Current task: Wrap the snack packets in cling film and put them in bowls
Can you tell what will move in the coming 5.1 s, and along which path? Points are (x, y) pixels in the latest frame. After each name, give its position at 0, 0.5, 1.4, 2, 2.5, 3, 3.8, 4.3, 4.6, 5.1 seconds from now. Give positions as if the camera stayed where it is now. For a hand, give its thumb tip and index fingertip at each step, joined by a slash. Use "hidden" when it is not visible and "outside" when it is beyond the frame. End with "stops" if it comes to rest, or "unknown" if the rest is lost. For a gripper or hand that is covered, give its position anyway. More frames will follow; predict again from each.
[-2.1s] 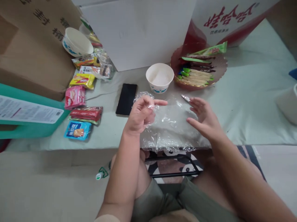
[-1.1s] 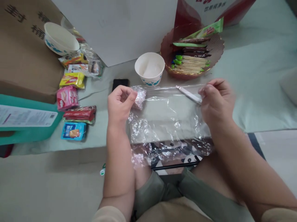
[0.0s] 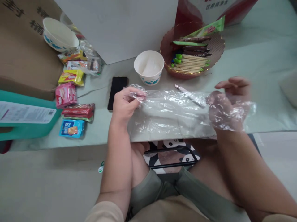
clear cling film sheet: (181, 112) (184, 112) (171, 108) (165, 105) (176, 106) (174, 105) (170, 125) (185, 98) (183, 103) (179, 119)
left hand: (148, 97)/(141, 95) (149, 95)/(144, 93) (135, 87)/(136, 86) (126, 81)/(131, 79) (132, 85)/(135, 84) (130, 85)/(137, 87) (159, 110)/(164, 98) (160, 95)/(169, 94) (172, 102)/(171, 101) (163, 102)/(163, 104)
right hand: (210, 95)/(217, 92) (214, 93)/(226, 92) (201, 103)/(215, 83) (191, 108)/(195, 102) (215, 94)/(219, 95) (228, 90)/(213, 86) (178, 117)/(173, 99) (183, 99)/(189, 99) (190, 97)/(193, 104) (187, 102)/(191, 102)

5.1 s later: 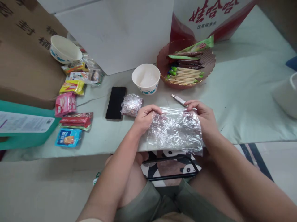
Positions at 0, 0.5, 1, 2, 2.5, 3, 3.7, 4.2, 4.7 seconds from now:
clear cling film sheet: (175, 129) (166, 120) (169, 118) (171, 115) (169, 120) (159, 112) (144, 85) (144, 82) (145, 80)
clear cling film sheet: (132, 105) (132, 105) (132, 105) (132, 105) (132, 105) (132, 105) (132, 105) (132, 105) (143, 108)
brown snack packet: (132, 105) (132, 105) (132, 105) (132, 105) (132, 105) (132, 105) (132, 105) (132, 105) (143, 110)
left hand: (160, 113)/(160, 114) (158, 112)/(156, 102) (164, 118)/(165, 113) (160, 115)/(160, 109) (172, 119)/(170, 108) (156, 110)/(159, 108) (153, 113)/(149, 121) (139, 120)/(128, 131) (132, 122)/(125, 136)
right hand: (183, 113)/(187, 112) (177, 114)/(185, 101) (174, 114)/(176, 115) (177, 117)/(184, 117) (173, 120)/(180, 124) (163, 113)/(171, 111) (154, 83)/(150, 82) (131, 79)/(131, 78) (143, 121)/(141, 111)

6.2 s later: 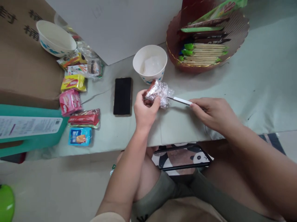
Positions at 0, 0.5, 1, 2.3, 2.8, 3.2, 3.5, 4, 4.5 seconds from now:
clear cling film sheet: (159, 94) (156, 98) (165, 100) (155, 100) (156, 102) (163, 105) (159, 104) stops
brown snack packet: (155, 94) (155, 99) (165, 103) (172, 108) (170, 106) (174, 107) (174, 106) (178, 102) (177, 105)
white utility knife: (184, 102) (200, 89) (206, 94) stops
left hand: (160, 97)/(151, 92) (165, 107)/(151, 88) (167, 105)/(164, 101) (138, 93)/(136, 98) (141, 90)/(141, 92) (163, 107)/(162, 101) (148, 97)/(148, 98) (150, 97)/(143, 89) (142, 91)/(141, 97)
right hand: (193, 105)/(186, 108) (205, 92)/(204, 89) (174, 112)/(171, 102) (190, 107)/(177, 103) (184, 108)/(174, 99) (187, 109)/(183, 111) (201, 96)/(209, 97) (199, 100)/(196, 85) (188, 105)/(185, 103)

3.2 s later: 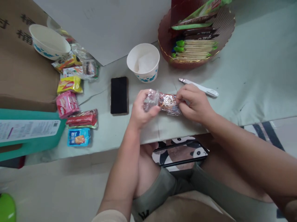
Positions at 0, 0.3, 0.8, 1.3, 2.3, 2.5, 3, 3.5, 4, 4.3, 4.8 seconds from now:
clear cling film sheet: (158, 102) (155, 100) (155, 98) (153, 99) (156, 120) (160, 123) (162, 127) stops
brown snack packet: (168, 103) (169, 101) (173, 98) (172, 100) (167, 111) stops
left hand: (157, 103)/(156, 97) (143, 95)/(143, 95) (145, 94)/(137, 86) (137, 89)/(136, 94) (131, 92)/(127, 94) (138, 97)/(131, 93) (129, 98)/(119, 93) (130, 100)/(117, 89) (130, 101)/(114, 95) (128, 101)/(114, 96) (129, 100)/(115, 93)
right hand: (181, 104)/(178, 106) (194, 90)/(201, 91) (192, 94)/(188, 80) (182, 100)/(179, 98) (179, 132)/(184, 137) (182, 120)/(193, 125) (184, 113)/(183, 111) (182, 112)/(185, 112) stops

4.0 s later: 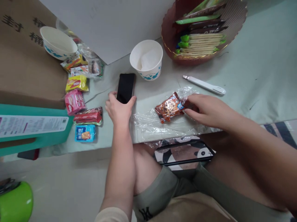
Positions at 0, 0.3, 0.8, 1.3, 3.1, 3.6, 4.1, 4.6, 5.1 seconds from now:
clear cling film sheet: (165, 125) (165, 125) (165, 125) (164, 127) (155, 104) (156, 111) (174, 106) (177, 104) (173, 101)
brown snack packet: (170, 108) (170, 107) (169, 107) (169, 110) (174, 29) (176, 33) stops
left hand: (133, 99)/(117, 93) (131, 99)/(117, 94) (132, 98)/(118, 91) (145, 111)/(147, 109) (134, 92)/(131, 94) (138, 100)/(139, 102) (138, 94)/(138, 93) (140, 90)/(140, 93) (143, 97)/(139, 90)
right hand: (186, 110)/(190, 110) (184, 110)/(190, 110) (184, 111)/(188, 110) (175, 116)/(164, 104) (181, 24)/(188, 11) (170, 93)/(170, 97) (210, 82)/(205, 89) (212, 82)/(209, 92) (209, 81)/(205, 85)

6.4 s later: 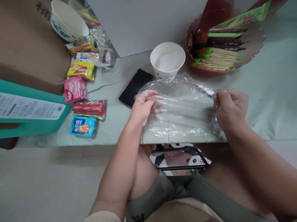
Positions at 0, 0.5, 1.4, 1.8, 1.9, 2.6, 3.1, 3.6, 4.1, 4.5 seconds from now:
clear cling film sheet: (181, 108) (186, 98) (188, 110) (182, 107) (188, 109) (187, 106) (187, 103) (186, 107) (184, 107) (193, 125)
left hand: (157, 97)/(157, 95) (154, 86)/(148, 93) (145, 91)/(138, 88) (154, 92)/(146, 88) (153, 91)/(150, 92) (151, 96)/(147, 97) (149, 89)/(141, 90) (143, 87)/(143, 91) (149, 101)/(146, 84) (166, 113)/(171, 94)
right hand: (219, 94)/(213, 99) (233, 82)/(227, 91) (220, 94)/(226, 98) (209, 96)/(215, 94) (223, 88)/(232, 89) (227, 90)/(236, 87) (229, 86)/(238, 83) (227, 88)/(230, 88) (213, 103)/(224, 89) (218, 103)/(219, 90)

